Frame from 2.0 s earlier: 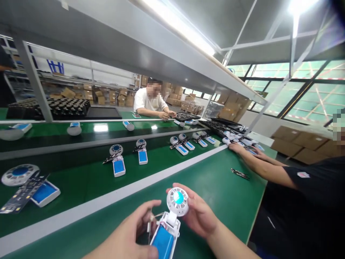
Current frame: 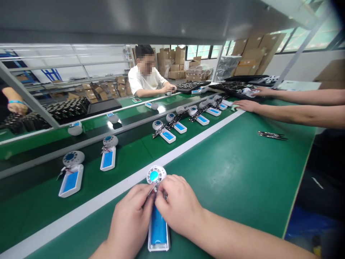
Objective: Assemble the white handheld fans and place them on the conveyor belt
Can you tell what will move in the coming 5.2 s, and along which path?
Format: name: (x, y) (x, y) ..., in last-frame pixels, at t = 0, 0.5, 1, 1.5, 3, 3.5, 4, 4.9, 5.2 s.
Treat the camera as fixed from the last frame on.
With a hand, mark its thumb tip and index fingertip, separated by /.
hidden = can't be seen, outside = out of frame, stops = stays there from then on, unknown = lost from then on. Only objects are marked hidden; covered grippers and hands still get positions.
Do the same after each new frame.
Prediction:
white handheld fan with blue battery: (158, 209) (158, 208) (159, 207) (160, 210) outside stops
white handheld fan with blue battery: hidden hidden hidden hidden hidden hidden (161, 227) (173, 203) (175, 201)
left hand: (151, 194)/(158, 188) (152, 198)/(161, 187) (154, 201)/(165, 192) (154, 200)/(164, 197) unknown

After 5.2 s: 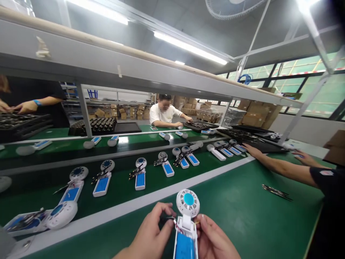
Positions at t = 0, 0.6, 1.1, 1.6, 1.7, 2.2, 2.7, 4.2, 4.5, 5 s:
white handheld fan with blue battery: (187, 224) (180, 220) (178, 220) (185, 218) (187, 218) (189, 218) (175, 204) (101, 195) stops
white handheld fan with blue battery: (195, 147) (195, 147) (195, 147) (195, 147) (195, 147) (195, 147) (195, 147) (173, 220) (171, 223) (173, 220)
left hand: (173, 219)/(171, 218) (171, 243)/(175, 224) (169, 223)/(171, 218) (170, 224)/(179, 223) (171, 224)/(179, 223) (172, 228)/(180, 223) (162, 235)/(169, 199) (165, 233)/(177, 213) (161, 218)/(169, 217) (169, 231)/(168, 234)
right hand: (199, 215)/(196, 219) (193, 206)/(190, 215) (174, 229)/(171, 231) (178, 231)/(179, 237) (179, 230)/(180, 236) (179, 226)/(181, 237) (173, 213)/(171, 220) (190, 195)/(182, 194) (186, 203)/(181, 197) (179, 208)/(176, 196)

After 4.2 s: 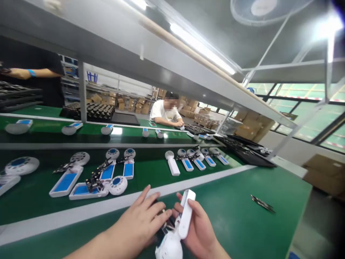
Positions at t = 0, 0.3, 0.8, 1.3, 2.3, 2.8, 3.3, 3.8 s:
white handheld fan with blue battery: (179, 227) (171, 233) (173, 237) (158, 217) (159, 234) (162, 235) stops
left hand: (158, 234)/(171, 215) (155, 218)/(163, 218) (163, 233)/(161, 236) (163, 206)/(160, 214) (157, 219)/(159, 221) (161, 221)/(161, 231) (159, 226)/(164, 230) (158, 224)/(168, 217)
right hand: (188, 199)/(178, 197) (182, 205)/(176, 199) (174, 210)/(170, 197) outside/(163, 214) (166, 225)/(163, 229) (164, 229)/(164, 234) (166, 226)/(166, 233) (166, 228)/(167, 233)

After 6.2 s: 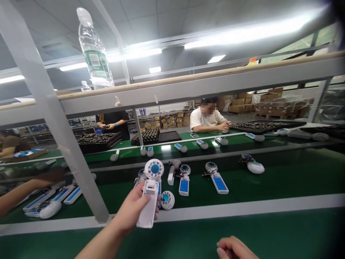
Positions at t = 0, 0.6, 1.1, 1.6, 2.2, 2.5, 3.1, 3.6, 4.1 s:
plain white handheld fan: (150, 193) (159, 173) (190, 146) stops
white handheld fan with blue battery: (184, 180) (184, 180) (184, 180) (181, 211) (227, 244) (218, 248) (213, 247) (215, 258) (220, 252)
left hand: (151, 192)/(153, 184) (161, 167)/(162, 169) (162, 167)/(159, 165) (178, 205)/(167, 185) (217, 248)/(206, 213) (206, 227)/(207, 235) (211, 247)/(213, 236) (207, 247)/(216, 248) (206, 250)/(217, 242)

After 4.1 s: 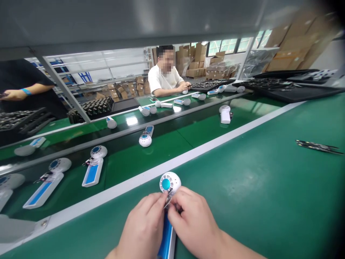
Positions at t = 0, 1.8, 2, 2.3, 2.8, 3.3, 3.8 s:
white handheld fan with blue battery: (169, 212) (127, 155) stops
white handheld fan with blue battery: (146, 136) (106, 166) (127, 211) outside (142, 248) (151, 223) (159, 226)
left hand: (161, 206)/(171, 194) (100, 167)/(100, 164) (99, 221)/(111, 196) outside/(147, 234) (126, 255)/(147, 214) (154, 252)/(153, 217) (146, 234)/(149, 234)

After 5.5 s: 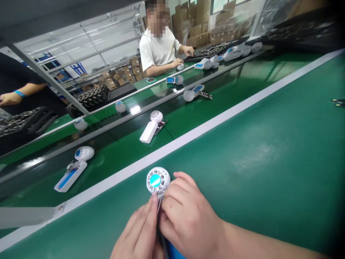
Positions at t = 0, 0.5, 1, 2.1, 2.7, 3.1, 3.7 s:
white handheld fan with blue battery: (163, 209) (125, 198) outside stops
white handheld fan with blue battery: (151, 127) (151, 127) (129, 135) (146, 205) (150, 212) (155, 214) (160, 212)
left hand: (150, 231)/(161, 202) (113, 184)/(115, 169) (134, 137)/(132, 134) (144, 210)/(146, 187) (145, 205)/(152, 193) (148, 210)/(156, 197) (149, 217)/(160, 207)
right hand: (164, 206)/(165, 219) (164, 197)/(159, 190) (174, 184)/(167, 181) (163, 200)/(157, 204) (159, 202)/(153, 212) (161, 204)/(161, 217) (162, 209)/(171, 225)

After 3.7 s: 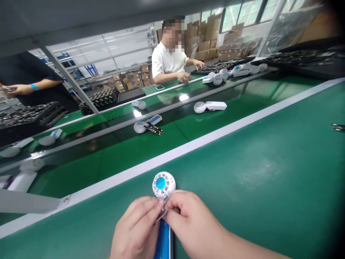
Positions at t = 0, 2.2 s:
white handheld fan with blue battery: (164, 212) (43, 172)

